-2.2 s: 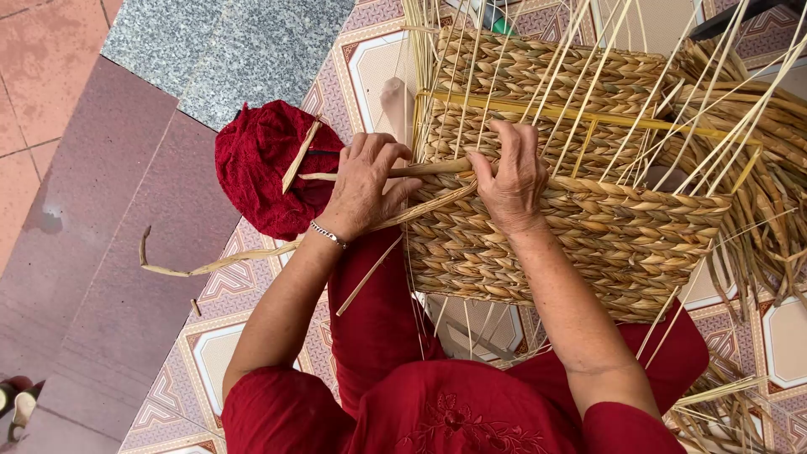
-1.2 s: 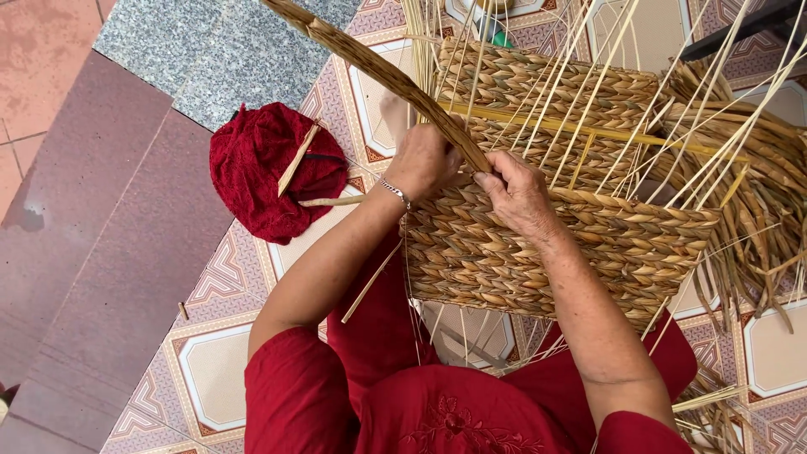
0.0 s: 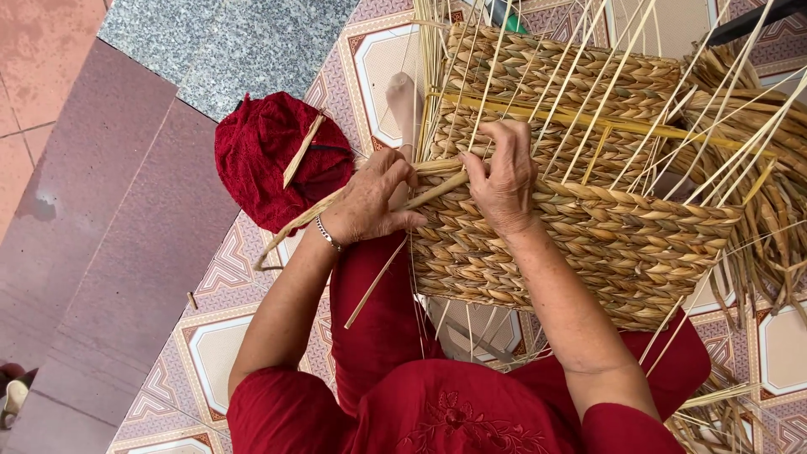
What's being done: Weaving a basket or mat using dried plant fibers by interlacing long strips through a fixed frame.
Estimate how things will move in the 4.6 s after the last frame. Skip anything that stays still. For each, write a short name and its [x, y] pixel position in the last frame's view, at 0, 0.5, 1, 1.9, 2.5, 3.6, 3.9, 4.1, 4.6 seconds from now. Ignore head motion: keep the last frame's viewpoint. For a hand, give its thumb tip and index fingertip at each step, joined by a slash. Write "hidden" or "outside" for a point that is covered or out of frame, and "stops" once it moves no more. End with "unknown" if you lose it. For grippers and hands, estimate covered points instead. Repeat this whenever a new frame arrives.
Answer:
woven basket on yellow frame: [565, 183] [559, 187] [563, 185] [557, 185] [551, 192] stops
long dried fiber strip: [340, 198] [303, 185] [291, 252] [296, 224] [391, 32] [490, 17] [512, 68] [513, 72] [516, 56]
short dried fiber strip: [435, 192] [418, 108] [400, 113] [406, 155] [356, 175] [394, 185] [391, 181] [397, 179] [403, 178]
left hand: [424, 224]/[410, 187] [430, 157]/[420, 156] [440, 170]/[442, 173] [382, 199]/[372, 190] [424, 136]/[415, 121] [421, 123]/[431, 110] [387, 121]/[390, 140] [378, 115]/[379, 121] [418, 120]/[409, 123]
right hand: [466, 145]/[484, 129] [457, 164]/[456, 153] [452, 153]/[450, 147] [434, 149]/[429, 144] [444, 153]/[447, 147] [403, 167]/[428, 163] [437, 147]/[455, 104] [449, 137]/[468, 98] [440, 152]/[438, 135]

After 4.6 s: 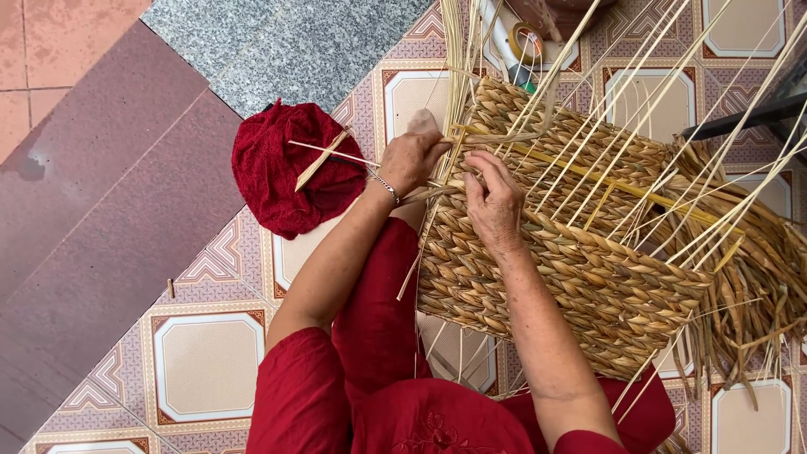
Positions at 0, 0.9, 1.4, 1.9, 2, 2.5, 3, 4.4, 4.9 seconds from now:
long dried fiber strip: [549, 107] [375, 83] [621, 190] [620, 179] [620, 180] [627, 183] [358, 82] [482, 60] [624, 246]
short dried fiber strip: [422, 195] [420, 188] [419, 151] [422, 153] [425, 147] [455, 151] [489, 156] [465, 209] [488, 180]
left hand: [449, 146]/[438, 147] [383, 108]/[438, 129] [443, 191]/[423, 164] [430, 164]/[424, 159] [433, 163]/[426, 159] [454, 178]/[466, 162] [451, 161]/[454, 166] [467, 164]/[457, 141] [476, 178]/[478, 167]
right hand: [469, 176]/[470, 161] [439, 178]/[452, 149] [479, 169]/[471, 162] [483, 165]/[473, 167] [481, 168]/[472, 167] [489, 169]/[489, 155] [479, 166]/[498, 140] [477, 187]/[479, 173] [504, 183]/[517, 187]

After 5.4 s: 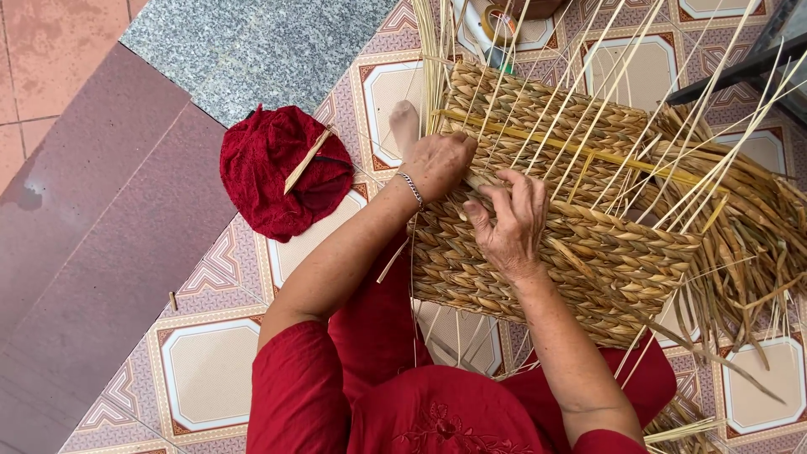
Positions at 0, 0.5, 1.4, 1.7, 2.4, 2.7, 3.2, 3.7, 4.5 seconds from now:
woven basket on yellow frame: [555, 208] [559, 210] [551, 206] [550, 206] [543, 190] [518, 192] [480, 171] [481, 178] [558, 212]
long dried fiber strip: [618, 300] [635, 324] [598, 308] [600, 317] [527, 268] [499, 285] [443, 277] [456, 281] [543, 315]
short dried fiber strip: hidden hidden hidden hidden hidden [421, 158] [372, 146] [380, 148] [467, 163]
left hand: [459, 161]/[466, 144] [463, 176]/[478, 161] [470, 158]/[469, 152] [473, 166]/[465, 161] [437, 154]/[441, 143] [406, 152]/[406, 143] [364, 139]/[360, 126] [368, 142]/[365, 127] [450, 158]/[447, 151]
right hand: [467, 202]/[485, 190] [481, 159]/[486, 154] [491, 159]/[491, 155] [484, 173]/[492, 170] [579, 209]/[586, 218] [726, 310]/[722, 314] [576, 297]/[573, 301] [647, 312]/[634, 316] [682, 251]/[682, 257]

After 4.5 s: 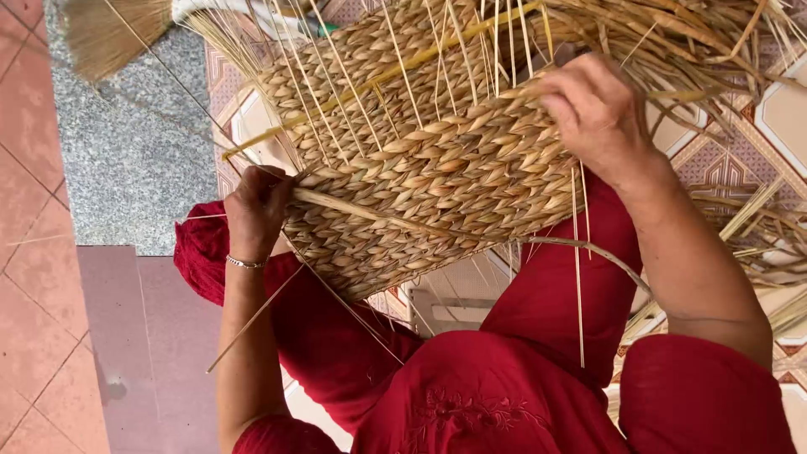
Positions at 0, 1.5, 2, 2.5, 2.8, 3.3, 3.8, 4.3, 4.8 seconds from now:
woven basket on yellow frame: [422, 139] [359, 164] [386, 155] [396, 148] [387, 150] [388, 149] [385, 146] [385, 143] [379, 146]
long dried fiber strip: [479, 236] [409, 260] [451, 249] [405, 229] [396, 238] [387, 248] [391, 214] [443, 113] [451, 93]
short dried fiber strip: [306, 172] [236, 219] [277, 191] hidden hidden hidden hidden hidden hidden
long brownish dried fiber strip: [668, 95] [703, 160] [581, 173] [471, 175] [461, 182] [454, 173] [452, 178] [415, 99] [415, 184]
left hand: [287, 180]/[280, 178] [218, 229]/[209, 226] [260, 197]/[255, 197] [290, 192]/[279, 189] [292, 199]/[282, 197] [291, 207]/[281, 205] [293, 167]/[252, 125] [302, 184]/[305, 149] [301, 174]/[291, 151]
right hand: [543, 86]/[547, 92] [613, 147]/[617, 130] [499, 176]/[502, 163] [336, 171]/[346, 166] [315, 178]/[316, 168] [307, 179]/[312, 164] [328, 186]/[333, 167] [334, 156]/[338, 146] [355, 147]/[368, 136]

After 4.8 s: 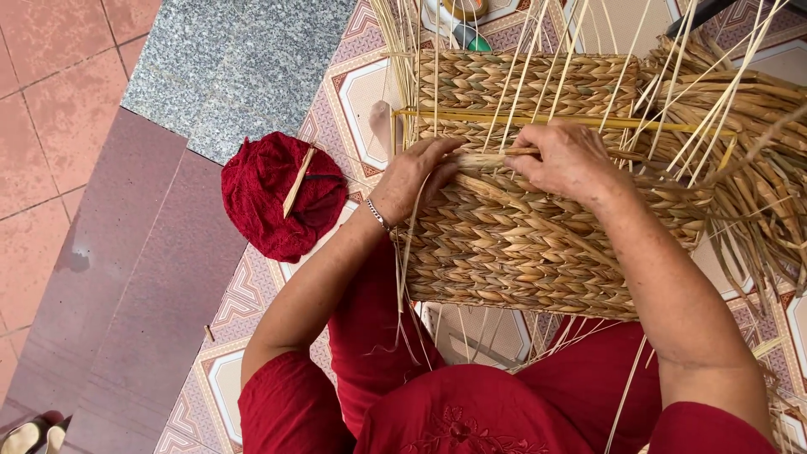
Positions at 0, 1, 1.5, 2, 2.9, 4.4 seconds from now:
long dried fiber strip: [643, 177] [615, 227] [564, 228] [673, 204] [632, 233] [565, 268]
long brownish dried fiber strip: [561, 233] [602, 210] [670, 152] [573, 242] [617, 258] [650, 216]
left hand: [457, 169]/[457, 144] [459, 157]/[464, 147] [463, 175]/[475, 165] [466, 164]/[464, 157] [463, 157]/[472, 144] [489, 155]/[485, 139]
right hand: [509, 170]/[522, 165] [524, 206]/[531, 195] [543, 141]/[549, 147] [533, 186]/[544, 180] [539, 239]/[555, 219] [515, 197]/[533, 190]

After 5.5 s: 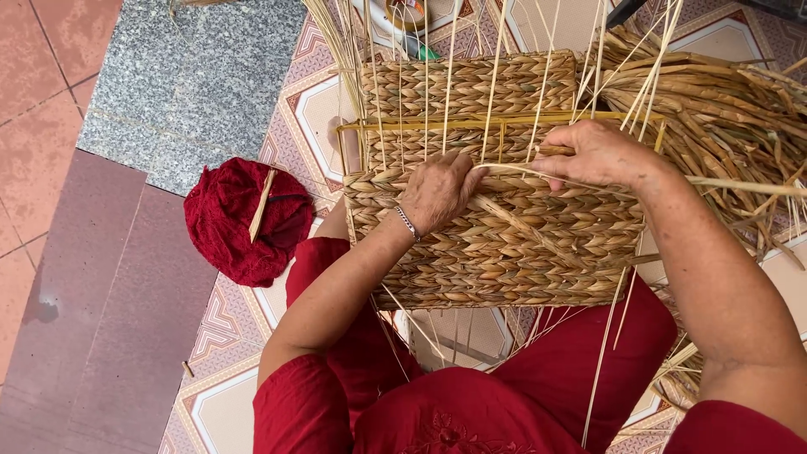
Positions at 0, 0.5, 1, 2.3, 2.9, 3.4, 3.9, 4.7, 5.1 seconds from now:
long dried fiber strip: [687, 180] [655, 191] [643, 253] [584, 254] [565, 245] [577, 254] [678, 150] [503, 136] [533, 133]
long brownish dried fiber strip: [555, 246] [549, 240] [625, 227] [604, 180] [617, 182] [628, 221] [569, 180] [462, 65] [460, 68]
left hand: [484, 176]/[461, 176] [449, 190]/[451, 178] [448, 155]/[462, 119] [463, 167]/[467, 154] [463, 181]/[460, 165] [472, 162]/[464, 115] [487, 188]/[491, 168] [479, 171]/[469, 177] [476, 149]/[471, 150]
right hand: [537, 165]/[541, 159] [485, 176]/[511, 163] [515, 215]/[533, 196] [604, 177]/[613, 179] [513, 185]/[525, 167] [510, 194]/[524, 183] [573, 142]/[579, 131] [487, 150]/[492, 128] [510, 141]/[501, 131]

